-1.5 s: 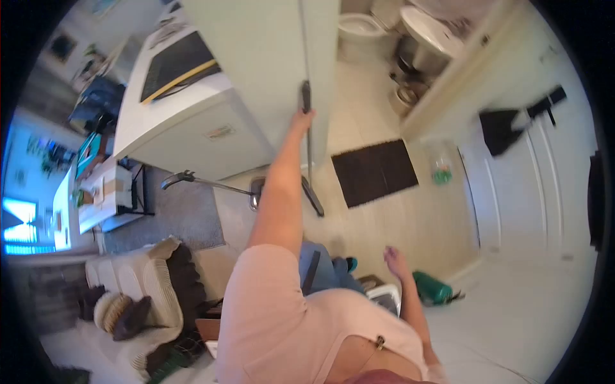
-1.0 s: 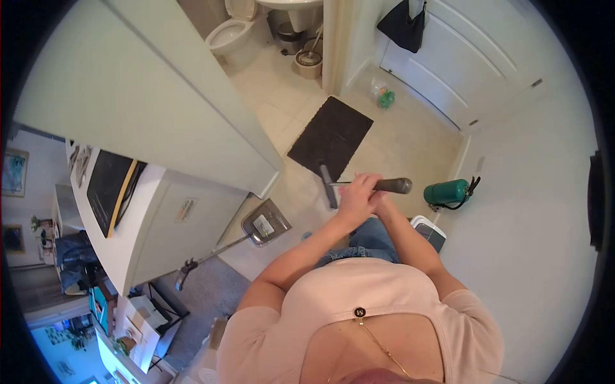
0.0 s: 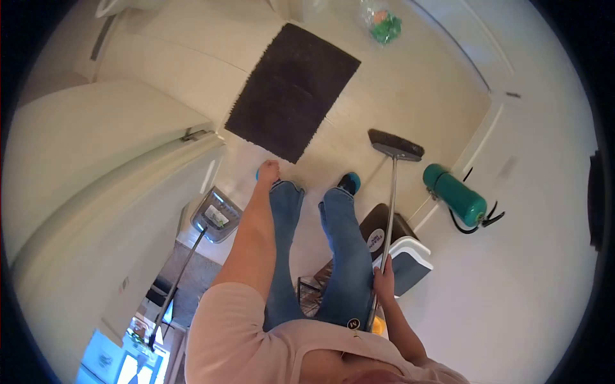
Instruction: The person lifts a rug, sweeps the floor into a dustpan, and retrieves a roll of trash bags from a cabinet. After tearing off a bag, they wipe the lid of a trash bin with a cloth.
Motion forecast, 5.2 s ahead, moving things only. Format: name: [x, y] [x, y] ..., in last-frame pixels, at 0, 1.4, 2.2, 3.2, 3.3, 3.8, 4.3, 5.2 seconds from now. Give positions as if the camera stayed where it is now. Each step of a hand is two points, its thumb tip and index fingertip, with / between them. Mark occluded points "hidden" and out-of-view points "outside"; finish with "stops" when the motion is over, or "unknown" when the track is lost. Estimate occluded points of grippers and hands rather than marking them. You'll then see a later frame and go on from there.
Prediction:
gray long-handled broom: [393, 192] [445, 243] [467, 242] [466, 244] [466, 247] [414, 235] [365, 123] [310, 224]
dark shaggy rug: [292, 93] [388, 136] [400, 126] [304, 102] [267, 128] [195, 178] [140, 215] [132, 227]
left hand: [276, 162]/[279, 164] [439, 105]/[400, 115] [478, 116]/[436, 108] [268, 74]/[249, 105] [236, 102]/[222, 116] [100, 234]/[106, 238] [83, 255]/[90, 261] [80, 258]/[86, 258]
right hand: [379, 269]/[390, 254] [417, 302]/[422, 286] [444, 294]/[444, 279] [446, 296]/[445, 291] [448, 298]/[445, 296] [411, 295]/[406, 296] [378, 150]/[387, 162] [322, 280]/[322, 279]

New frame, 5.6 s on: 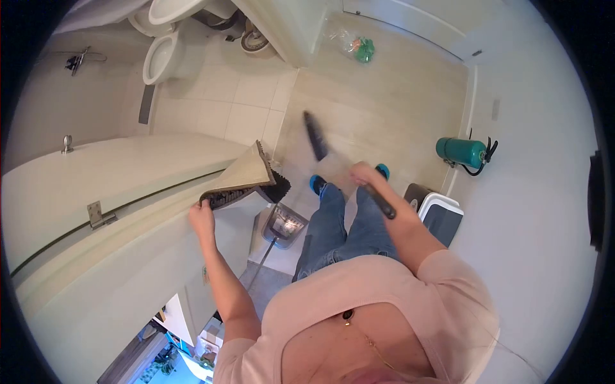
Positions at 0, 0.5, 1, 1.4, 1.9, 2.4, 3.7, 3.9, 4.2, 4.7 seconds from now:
gray long-handled broom: [338, 159] [335, 162] [364, 169] [401, 154] [392, 180] [390, 227] [410, 136] [436, 126] [449, 156] [456, 166]
dark shaggy rug: [248, 179] [250, 182] [269, 184] [292, 198] [280, 234] [283, 259] [307, 219] [321, 199] [328, 171] [326, 167]
left hand: [204, 200]/[205, 207] [208, 199]/[209, 209] [224, 211]/[226, 221] [231, 230]/[232, 238] [243, 261]/[244, 264] [247, 275]/[246, 276] [263, 228]/[259, 225] [276, 208]/[271, 206] [284, 185]/[279, 183] [282, 178]/[279, 176]
right hand: [356, 182]/[359, 180] [347, 181]/[351, 181] [377, 187]/[381, 190] [413, 189]/[414, 190] [399, 194]/[400, 199] [399, 242]/[401, 240] [417, 155]/[420, 158] [444, 153]/[445, 157] [462, 173]/[463, 175] [470, 188]/[469, 186]

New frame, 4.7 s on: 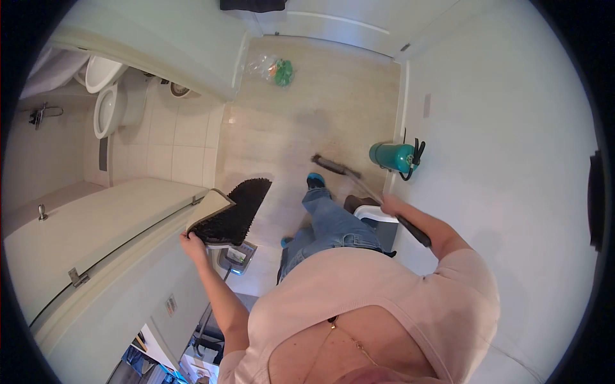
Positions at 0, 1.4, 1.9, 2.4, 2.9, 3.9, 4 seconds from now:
gray long-handled broom: [363, 186] [339, 121] [346, 154] [363, 184] [290, 180] [310, 177] [307, 180]
dark shaggy rug: [229, 214] [232, 231] [238, 231] [237, 221] [231, 226] [242, 185] [242, 185]
left hand: [190, 234]/[189, 231] [195, 252]/[193, 251] [200, 245]/[199, 248] [199, 246]/[198, 248] [198, 253]/[196, 249] [198, 252]/[193, 253] [198, 259]/[193, 260]
right hand: [382, 205]/[383, 203] [349, 133]/[351, 134] [357, 172]/[361, 172] [380, 194]/[381, 193] [314, 191]/[316, 193] [350, 186]/[350, 185] [348, 189]/[348, 188]

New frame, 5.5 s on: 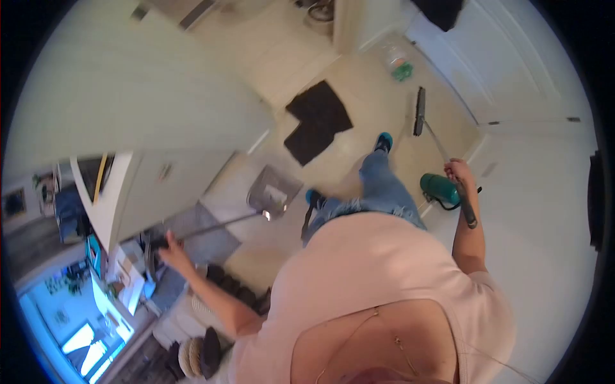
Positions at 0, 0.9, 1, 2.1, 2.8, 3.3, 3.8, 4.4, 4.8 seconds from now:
gray long-handled broom: [437, 142] [441, 75] [444, 70] [433, 64] [461, 140] [452, 163] [487, 141] [497, 141] [494, 122]
gray long-handled dustpan: [273, 193] [347, 63] [351, 56] [374, 67] [396, 59] [431, 71] [446, 75] stops
left hand: [170, 231]/[170, 235] outside outside outside outside [475, 17]/[468, 15] [494, 36]/[488, 33] [492, 47]/[490, 47] [495, 47]/[492, 47]
right hand: [447, 163]/[445, 161] [459, 96]/[459, 100] [457, 90]/[457, 95] [437, 80]/[438, 85] [453, 157]/[454, 157] [442, 169]/[438, 176] [481, 145]/[477, 147] [489, 139]/[488, 143] [488, 127]/[489, 131]

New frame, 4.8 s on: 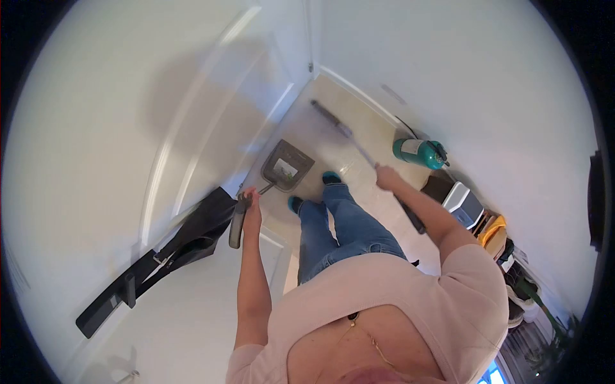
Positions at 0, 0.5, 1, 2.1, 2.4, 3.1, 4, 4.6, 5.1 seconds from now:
gray long-handled broom: [359, 149] [344, 135] [332, 155] [378, 194] [309, 209] [293, 205] [308, 194] [306, 216] [407, 237]
gray long-handled dustpan: [286, 166] [279, 167] [279, 168] [270, 181] [268, 183] [264, 189] [257, 204] [260, 205] [308, 152]
left hand: [255, 193]/[254, 190] [239, 196]/[239, 194] [238, 197]/[238, 196] [227, 223]/[227, 219] [225, 220]/[225, 217] [217, 229]/[217, 227] [210, 257]/[210, 255] [217, 253]/[217, 249] [269, 175]/[267, 171]
right hand: [378, 175]/[378, 165] [364, 158]/[364, 154] [359, 184]/[357, 175] [371, 215]/[375, 211] [321, 234]/[325, 233] [310, 228]/[311, 221] [325, 223]/[325, 218] [328, 245]/[329, 237] [399, 274]/[398, 273]

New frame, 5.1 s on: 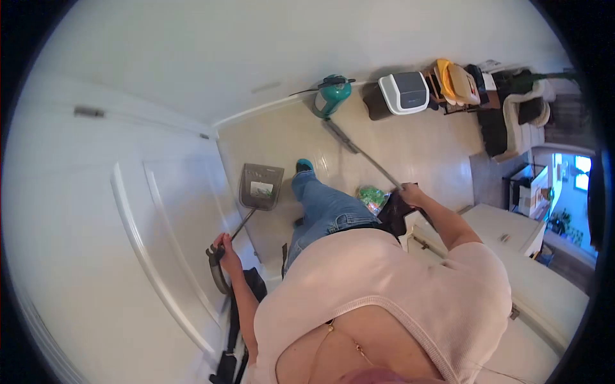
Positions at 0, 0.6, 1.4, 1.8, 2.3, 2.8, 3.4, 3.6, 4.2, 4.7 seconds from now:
gray long-handled broom: [373, 163] [353, 158] [292, 171] [271, 176] [344, 174] [378, 159] [379, 154] [386, 145] [354, 119] [357, 123]
gray long-handled dustpan: [260, 187] [249, 147] [241, 147] [239, 149] [248, 153] stops
green fire extinguisher: [332, 95] [332, 95] [332, 95] [332, 95] [332, 95] [332, 95] [324, 96] [312, 96] [271, 110] [278, 104]
left hand: [225, 237]/[224, 235] [208, 136]/[208, 135] [191, 134]/[193, 133] [182, 142]/[182, 139] [208, 159]/[207, 164] [332, 86]/[327, 79] [328, 88]/[322, 90] [316, 88]/[311, 89] [269, 102]/[267, 104] [275, 97]/[272, 99]
right hand: [399, 193]/[400, 194] [363, 192]/[367, 184] [302, 210]/[308, 200] [282, 214]/[286, 205] [339, 223]/[350, 216] [374, 194]/[379, 193] [377, 188]/[380, 190] [375, 175]/[384, 173] [348, 152]/[351, 150] [343, 162]/[351, 156]

